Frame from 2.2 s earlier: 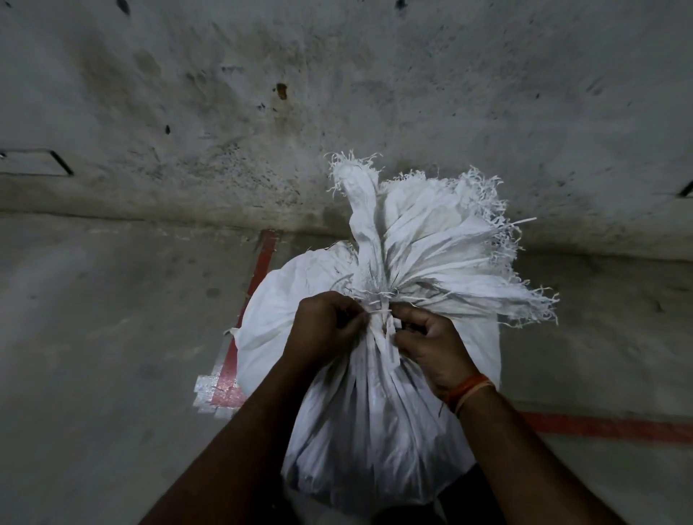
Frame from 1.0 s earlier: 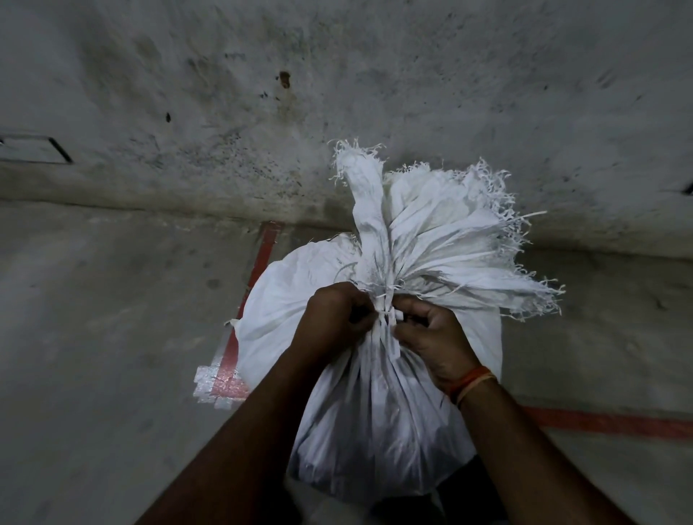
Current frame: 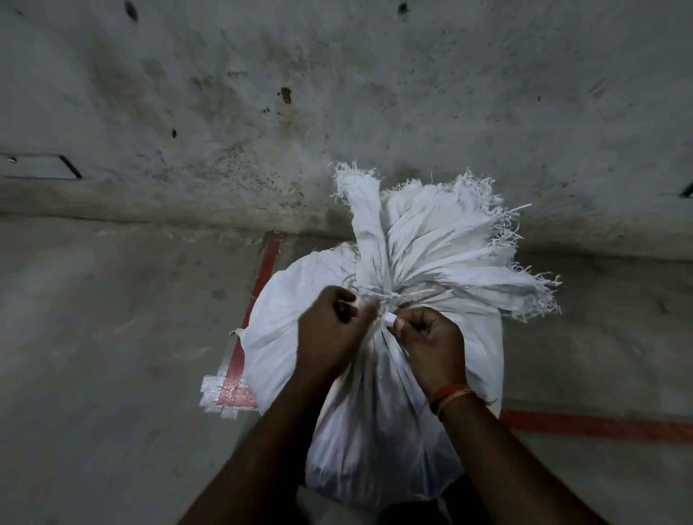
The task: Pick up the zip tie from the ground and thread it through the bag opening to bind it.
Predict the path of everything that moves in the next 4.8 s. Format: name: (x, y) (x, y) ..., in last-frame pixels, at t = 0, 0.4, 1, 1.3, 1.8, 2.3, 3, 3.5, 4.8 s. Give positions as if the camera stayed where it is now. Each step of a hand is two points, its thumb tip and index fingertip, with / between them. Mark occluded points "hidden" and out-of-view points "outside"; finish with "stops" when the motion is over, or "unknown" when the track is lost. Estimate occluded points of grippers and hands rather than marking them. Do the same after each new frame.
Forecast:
white woven sack: (379, 355) (388, 349) (397, 350) (386, 353) (384, 356) (388, 353) (387, 354) (387, 353) (391, 349)
left hand: (373, 301)/(354, 302) (398, 326)/(382, 328) (386, 320)/(377, 323) (385, 319)/(374, 315) (386, 316)/(372, 305) (390, 314)/(380, 299) (392, 318)/(386, 304) (390, 310)/(383, 304) (383, 307)/(388, 302)
right hand: (398, 326)/(398, 325) (405, 331)/(406, 333) (441, 355)/(437, 357) (421, 363)/(395, 344) (412, 346)/(387, 333) (403, 323)/(406, 336) (395, 325)/(402, 320) (401, 313)/(394, 314) (412, 321)/(408, 317)

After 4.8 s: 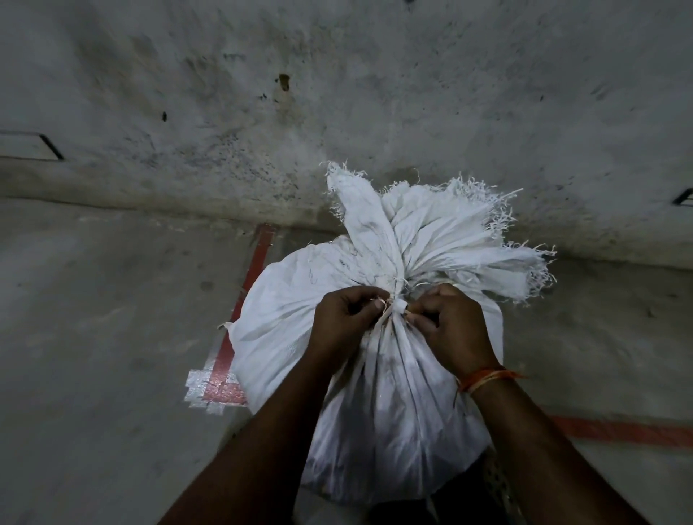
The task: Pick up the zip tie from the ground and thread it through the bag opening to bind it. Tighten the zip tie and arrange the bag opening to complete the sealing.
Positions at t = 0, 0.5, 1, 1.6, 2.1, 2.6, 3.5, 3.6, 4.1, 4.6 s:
white woven sack: (388, 349) (386, 349) (388, 351) (386, 350) (377, 349) (370, 347) (409, 315) (409, 317) (409, 306) (409, 307)
white zip tie: (396, 305) (399, 306) (397, 309) (392, 309) (386, 306) (394, 295) (417, 296) stops
left hand: (381, 305)/(387, 300) (386, 311)/(389, 307) (377, 306)/(380, 308) (356, 301)/(362, 300) (380, 282)/(363, 286) (403, 276)/(377, 258) (440, 204)/(418, 120) (429, 185)/(398, 137) (421, 139)/(391, 126) (452, 194)/(443, 148)
right hand: (410, 320)/(407, 315) (410, 319)/(410, 316) (392, 317)/(396, 303) (398, 317)/(401, 313) (382, 319)/(386, 304) (371, 328)/(367, 308) (421, 100)/(440, 130) (426, 83)/(437, 112) (516, 132)/(531, 96) (426, 157)/(422, 128)

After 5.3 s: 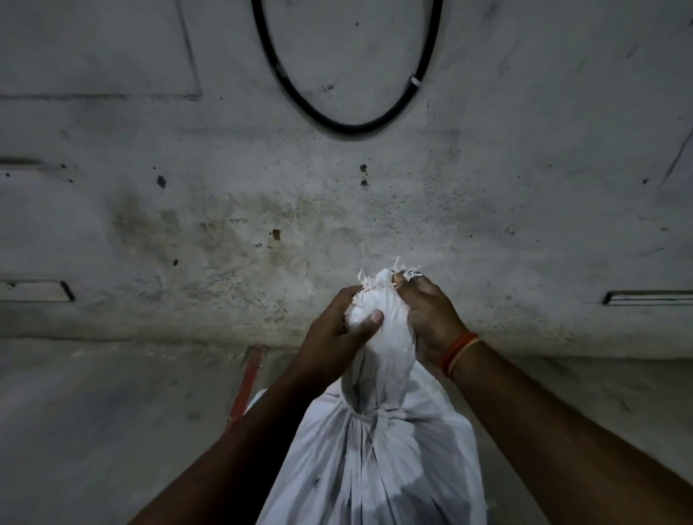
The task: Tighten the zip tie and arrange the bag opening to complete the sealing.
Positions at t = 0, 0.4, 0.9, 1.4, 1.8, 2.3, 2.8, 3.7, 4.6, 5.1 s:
white woven sack: (374, 431) (377, 433) (372, 432) (367, 439) (371, 443) (369, 445) (370, 451) (362, 473) (358, 474) (361, 467)
left hand: (383, 313)/(374, 289) (368, 279)/(370, 289) (354, 272)/(356, 290) (348, 320)/(359, 326) (389, 372)/(375, 315) (367, 320)/(363, 334) (380, 401)/(362, 343) (347, 401)/(345, 390) (332, 466)/(330, 399) (334, 452)/(337, 398)
right hand: (393, 277)/(382, 279) (379, 295)/(381, 294) (398, 281)/(403, 273) (377, 351)/(373, 312) (385, 322)/(385, 335) (378, 354)/(384, 314) (384, 368)/(386, 346) (396, 488)/(379, 397) (387, 468)/(381, 395) (405, 442)/(390, 396)

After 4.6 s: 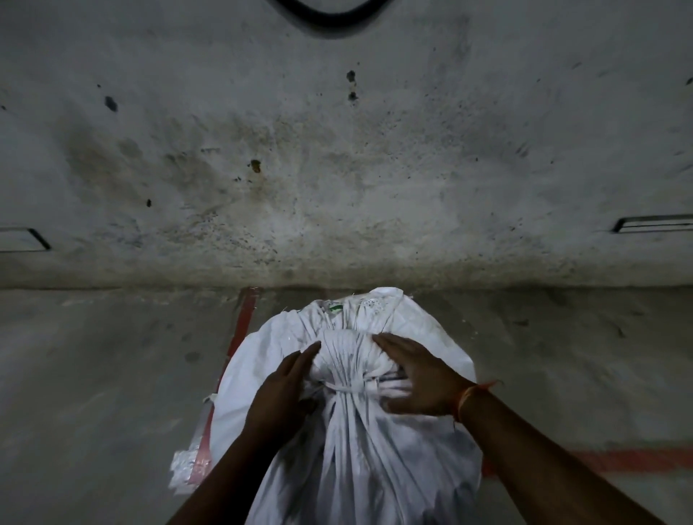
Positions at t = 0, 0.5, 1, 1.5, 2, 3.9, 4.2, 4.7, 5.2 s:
white woven sack: (349, 411) (353, 403) (352, 376) (347, 387) (353, 347) outside outside outside outside
left hand: (322, 404)/(317, 340) (325, 391)/(326, 338) (326, 349)/(328, 325) (347, 366)/(322, 321) (341, 321)/(325, 325) outside outside outside outside
right hand: (379, 405)/(373, 334) (398, 378)/(383, 333) (390, 350)/(378, 331) (373, 369)/(376, 328) (393, 317)/(388, 314) outside outside outside outside

